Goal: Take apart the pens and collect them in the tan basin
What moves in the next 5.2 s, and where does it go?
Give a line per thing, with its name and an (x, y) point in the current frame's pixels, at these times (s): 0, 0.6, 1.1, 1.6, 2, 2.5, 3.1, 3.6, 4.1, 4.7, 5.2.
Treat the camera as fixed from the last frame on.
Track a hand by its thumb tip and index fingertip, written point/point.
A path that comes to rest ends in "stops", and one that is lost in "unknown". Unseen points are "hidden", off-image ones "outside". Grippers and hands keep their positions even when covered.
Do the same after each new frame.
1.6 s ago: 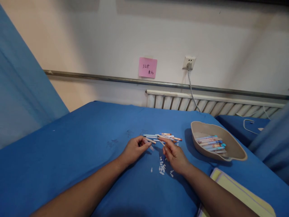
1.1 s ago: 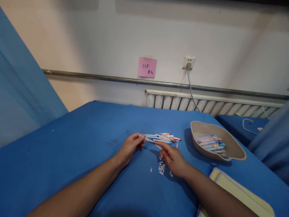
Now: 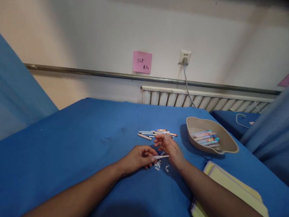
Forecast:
pale pink pen grip barrel: (156, 157) (149, 147) (136, 132) (138, 133) (143, 137) (146, 144) (147, 146) (142, 146) (144, 147) (146, 145) (143, 143)
white pen refill: (164, 156) (155, 140) (140, 123) (143, 125) (150, 131) (154, 139) (155, 144) (153, 146) (153, 146) hidden hidden
pale pink pen upper barrel: hidden hidden hidden (172, 137) (169, 137) (170, 134) (164, 141) (163, 145) (162, 146) (159, 145) (157, 144)
left hand: (158, 160)/(158, 158) (154, 151)/(155, 150) (138, 134)/(140, 132) (140, 135)/(142, 133) (146, 139)/(147, 138) (149, 146)/(151, 145) (150, 148)/(151, 147) (150, 148)/(151, 148) (150, 150)/(151, 149) (148, 141)/(144, 148) (149, 147)/(148, 141)
right hand: (165, 136)/(156, 139) (178, 126)/(168, 130) (170, 133)/(169, 133) (169, 139)/(174, 137) (169, 141)/(168, 135) (169, 132)/(170, 132) (158, 142)/(160, 142) (158, 146)/(159, 148) (158, 147)/(158, 149) (159, 147)/(158, 147) (159, 144)/(160, 148)

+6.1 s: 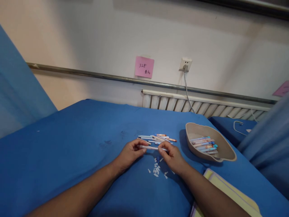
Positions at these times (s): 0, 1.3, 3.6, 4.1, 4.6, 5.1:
pale pink pen grip barrel: (144, 146) (155, 148) hidden hidden hidden hidden
pale pink pen upper barrel: (158, 149) (170, 136) hidden hidden hidden hidden
right hand: (159, 150)/(159, 152) (168, 136)/(167, 138) (165, 150)/(163, 149) (164, 148)/(162, 148) (164, 149)/(161, 149) (165, 141)/(165, 145)

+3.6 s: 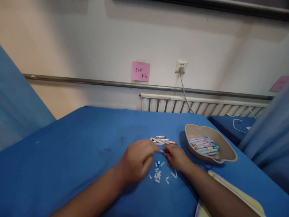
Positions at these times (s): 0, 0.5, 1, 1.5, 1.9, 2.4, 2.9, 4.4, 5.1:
peach pen grip barrel: hidden (146, 149) (146, 151) (140, 149) (144, 149) (147, 152) (142, 150) (155, 169) (147, 155)
white pen refill: hidden (156, 149) (157, 147) (159, 146) (163, 149) (162, 150) (158, 152) (166, 167) (150, 142)
right hand: (166, 154)/(164, 153) (165, 152)/(163, 152) (165, 153)/(162, 153) (166, 145)/(166, 149) (171, 143)/(170, 148) (169, 144)/(169, 149) (166, 149)/(166, 152) (175, 147)/(161, 148) (162, 157)/(159, 154)

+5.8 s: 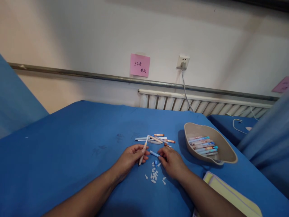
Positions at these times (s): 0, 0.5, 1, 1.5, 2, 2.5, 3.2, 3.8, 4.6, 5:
white pen refill: (147, 140) (149, 141) (149, 140) (149, 137) (149, 137) (150, 138) (150, 139) (151, 139) (150, 141) (152, 144)
blue pen upper barrel: (155, 154) (158, 153) (157, 150) (154, 149) (154, 149) (155, 148) (155, 149) (154, 148) (153, 149) (155, 152)
left hand: (148, 149)/(149, 148) (149, 151)/(149, 150) (149, 149)/(149, 148) (150, 147)/(149, 147) (150, 148)/(148, 147) (151, 150)/(149, 148) (150, 150)/(150, 148) (151, 151)/(150, 149) (150, 152)/(150, 150) (152, 155)/(153, 153)
right hand: (161, 157)/(158, 154) (163, 157)/(162, 152) (162, 153)/(160, 151) (161, 150)/(159, 150) (158, 152)/(158, 150) (159, 150)/(158, 149) (159, 151)/(159, 149) (161, 146)/(160, 150) (156, 151)/(155, 149) (156, 155)/(155, 152)

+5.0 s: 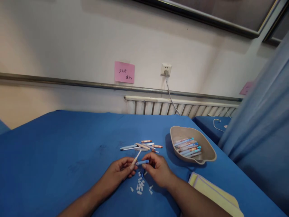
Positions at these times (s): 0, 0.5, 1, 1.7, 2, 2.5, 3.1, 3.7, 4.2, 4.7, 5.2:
peach pen grip barrel: (132, 166) (133, 167) (132, 170) (132, 175) (131, 174) (133, 177) (132, 175) (131, 173) (131, 173) (128, 162) (128, 163)
white pen refill: (139, 154) (143, 160) hidden hidden hidden hidden hidden hidden hidden hidden hidden
blue pen upper barrel: (143, 162) (151, 153) (147, 161) (148, 166) (146, 169) (147, 173) (144, 174) (148, 170) (147, 166) (134, 152) (135, 153)
left hand: (137, 166)/(139, 163) (138, 169)/(141, 166) (138, 171)/(142, 171) (139, 177)/(142, 176) (137, 176)/(141, 177) (139, 178)/(139, 179) (139, 177)/(138, 179) (137, 172)/(138, 173) (137, 175)/(141, 171) (133, 163)/(134, 162) (134, 163)/(134, 159)
right hand: (143, 165)/(142, 162) (156, 149)/(153, 152) (146, 161)/(147, 159) (143, 170)/(146, 169) (142, 174)/(142, 171) (142, 175)/(145, 177) (143, 172)/(145, 181) (143, 172)/(144, 173) (142, 171)/(144, 166) (150, 158)/(150, 157) (146, 175)/(145, 173)

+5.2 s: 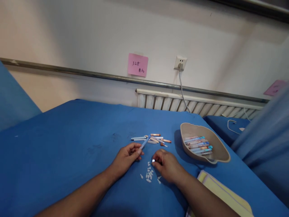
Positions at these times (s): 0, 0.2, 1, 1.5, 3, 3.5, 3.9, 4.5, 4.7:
blue pen upper barrel: (144, 143) (145, 147) (144, 147) (144, 145) (149, 149) (151, 152) (152, 153) (151, 151) (148, 149)
small blue pen topper: (154, 162) (153, 162) hidden hidden (162, 155) stops
left hand: (144, 151)/(143, 148) (144, 155)/(142, 152) (144, 154)/(142, 151) (143, 152)/(141, 150) (145, 156)/(146, 155) (145, 158)/(147, 157) (145, 158)/(148, 157) (146, 158)/(148, 157) (145, 155)/(146, 153)
right hand: (154, 164)/(153, 162) (154, 165)/(153, 161) (162, 154)/(161, 154) (162, 158)/(160, 157) (163, 147)/(161, 149) (162, 151)/(158, 152) (160, 148)/(161, 152) (167, 142)/(163, 147) (162, 151)/(163, 153)

